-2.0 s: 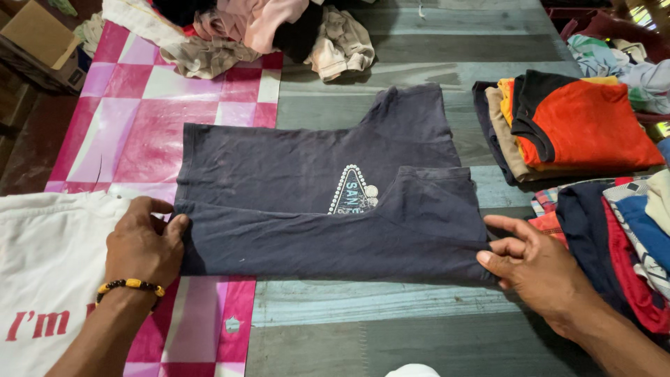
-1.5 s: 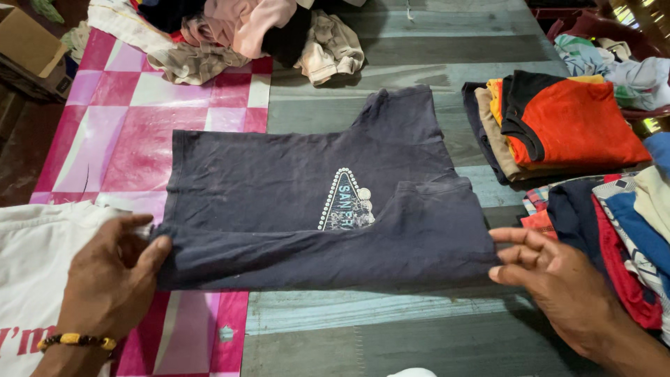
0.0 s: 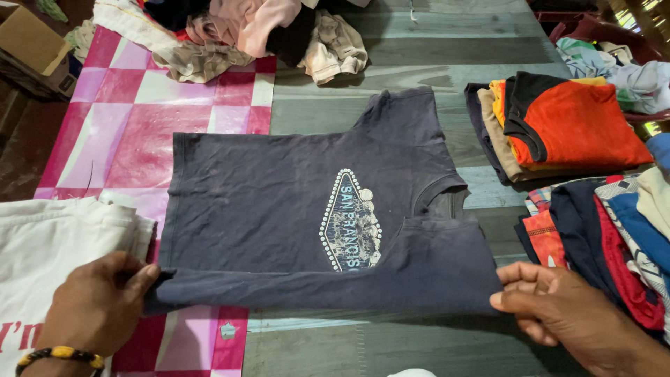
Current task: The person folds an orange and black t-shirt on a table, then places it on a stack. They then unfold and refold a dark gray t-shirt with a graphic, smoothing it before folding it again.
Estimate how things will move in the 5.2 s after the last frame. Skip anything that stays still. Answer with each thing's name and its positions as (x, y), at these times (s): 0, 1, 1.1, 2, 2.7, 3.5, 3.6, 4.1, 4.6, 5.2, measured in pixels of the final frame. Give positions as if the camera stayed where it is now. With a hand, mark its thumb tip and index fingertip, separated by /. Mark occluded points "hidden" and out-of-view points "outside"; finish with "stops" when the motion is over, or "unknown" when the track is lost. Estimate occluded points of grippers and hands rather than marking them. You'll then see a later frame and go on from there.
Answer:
dark gray graphic t-shirt: (318, 215) (318, 216) (319, 217) (319, 224) (324, 228) (319, 234) (320, 235) (319, 236) (321, 237) (319, 242)
left hand: (153, 270)/(144, 275) (156, 298)/(144, 292) (148, 327)/(145, 306) (149, 369)/(148, 361) (245, 237)/(243, 187) (424, 299)/(395, 290) (416, 314)/(394, 314) (413, 305)/(385, 295) (418, 322)/(384, 309) (262, 310)/(244, 262)
right hand: (498, 299)/(501, 283) (500, 290)/(501, 278) (499, 298)/(497, 280) (502, 306)/(504, 300) (498, 309)/(500, 303) (501, 304)/(498, 300) (500, 305)/(498, 303) (498, 319)/(499, 309) (495, 323)/(502, 312) (431, 325)/(425, 267)

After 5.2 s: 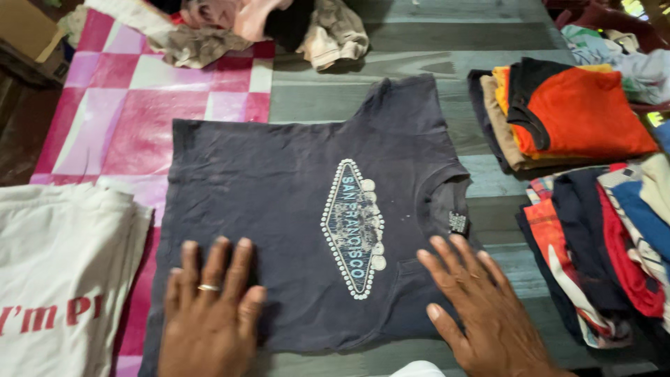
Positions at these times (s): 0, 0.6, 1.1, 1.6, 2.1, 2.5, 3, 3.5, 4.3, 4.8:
dark gray graphic t-shirt: (319, 224) (325, 227) (325, 227) (320, 230) (332, 212) (337, 211) (329, 218) (322, 225) (323, 228) (318, 232)
left hand: (261, 289)/(243, 242) (266, 213)/(252, 193) (379, 110)/(355, 112) (369, 113)/(362, 111) (395, 84)/(385, 73) (384, 137)/(390, 121) (343, 165)/(371, 149) (291, 130)/(294, 117) (217, 127)/(217, 121) (184, 127)/(183, 124)
right hand: (429, 309)/(426, 251) (437, 234)/(448, 187) (432, 109)/(433, 96) (435, 86)/(435, 76) (452, 57)/(457, 31) (468, 129)/(470, 100) (465, 190)/(452, 176) (431, 138)/(441, 162) (446, 138)/(443, 150) (430, 139)/(432, 148)

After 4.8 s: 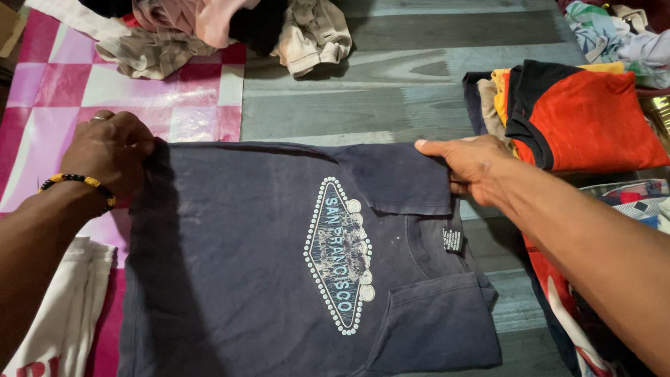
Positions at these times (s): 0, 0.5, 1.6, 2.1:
left hand: (146, 147)/(145, 143) (150, 144)/(147, 139) (330, 144)/(334, 134) (324, 135)/(327, 128)
right hand: (422, 145)/(425, 155) (413, 141)/(409, 154) (433, 132)/(427, 141) (441, 131)/(442, 132)

